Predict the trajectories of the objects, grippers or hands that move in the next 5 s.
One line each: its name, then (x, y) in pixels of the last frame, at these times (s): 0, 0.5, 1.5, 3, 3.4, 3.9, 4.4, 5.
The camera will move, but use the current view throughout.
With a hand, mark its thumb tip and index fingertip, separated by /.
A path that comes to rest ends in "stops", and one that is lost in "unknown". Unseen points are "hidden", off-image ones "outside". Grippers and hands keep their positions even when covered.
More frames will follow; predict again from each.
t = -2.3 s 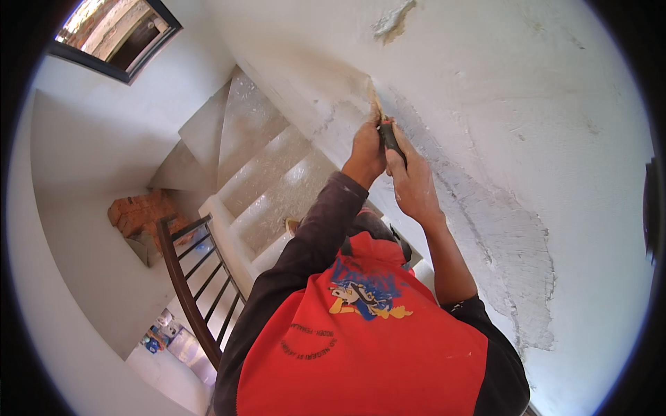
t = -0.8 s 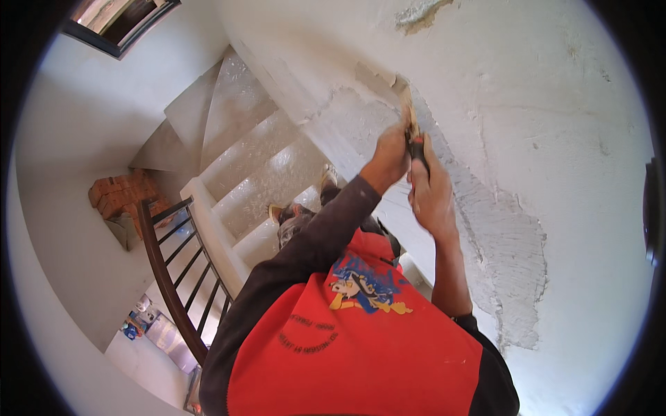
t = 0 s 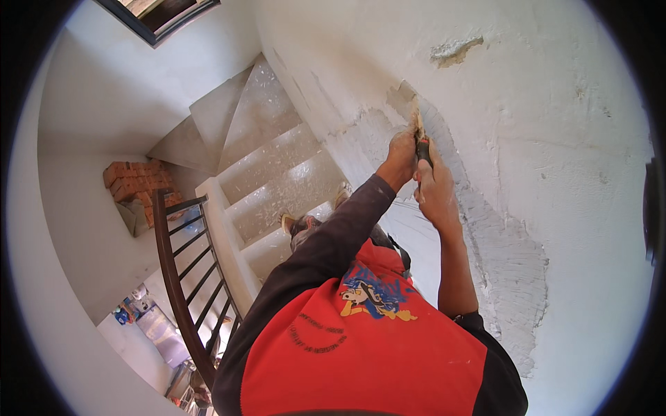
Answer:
putty knife with black and red handle: (419, 132) (384, 149) (424, 173) (423, 171) (423, 173) (417, 159) (417, 158) (397, 151)
left hand: (409, 114)/(420, 130) (374, 126)/(387, 139) (413, 151)/(427, 163) (418, 151)/(429, 166) (415, 147)/(428, 160) (410, 138)/(423, 148) (408, 135)/(421, 150) (390, 131)/(400, 142)
right hand: (423, 162)/(426, 141) (389, 178)/(393, 154) (429, 196)/(431, 179) (431, 192)/(436, 174) (427, 190)/(433, 175) (424, 183)/(430, 163) (419, 174)/(426, 156) (400, 167)/(406, 152)

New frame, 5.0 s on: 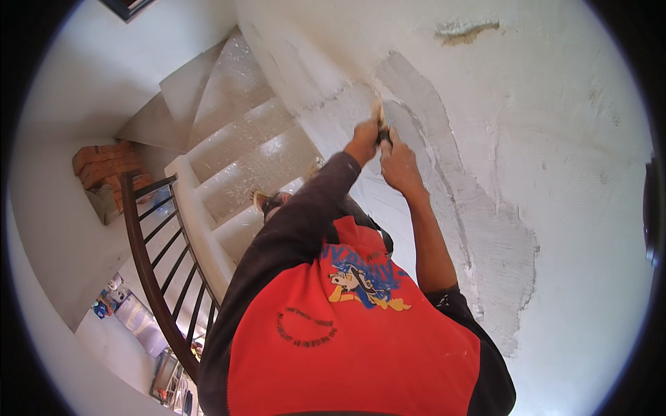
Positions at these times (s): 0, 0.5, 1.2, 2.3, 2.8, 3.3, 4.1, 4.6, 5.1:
putty knife with black and red handle: (382, 127) (346, 177) (363, 130) (405, 168) (418, 161) (417, 171) (438, 144) (410, 155) (411, 155)
left hand: (375, 106)/(384, 118) (298, 172)/(304, 181) (244, 211)/(244, 213) (306, 136)/(311, 140) (418, 158)/(416, 168) (419, 167)/(412, 172) (435, 144)/(426, 155) (414, 143)/(408, 160) (417, 140)/(411, 159)
right hand: (386, 143)/(392, 128) (355, 187)/(359, 167) (369, 151)/(373, 141) (397, 182)/(390, 174) (405, 178)/(404, 169) (404, 181)/(409, 173) (415, 167)/(425, 159) (396, 169)/(399, 163) (395, 167)/(401, 164)

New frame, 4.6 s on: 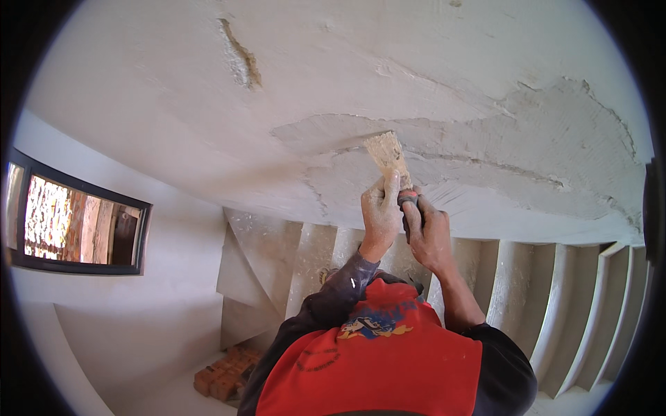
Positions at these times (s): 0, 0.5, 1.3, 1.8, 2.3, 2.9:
putty knife with black and red handle: (401, 179) (400, 178) (398, 169) (393, 165) (373, 142) (373, 149)
left hand: (388, 167)/(405, 184) (387, 163)/(405, 181) (387, 161)/(405, 175) (379, 151)/(394, 166) (354, 131)/(378, 152) (352, 131)/(381, 150)
right hand: (404, 204)/(403, 195) (401, 204)/(405, 193) (401, 199)/(404, 186) (392, 189)/(390, 177) (381, 172)/(380, 163) (378, 179)/(384, 173)

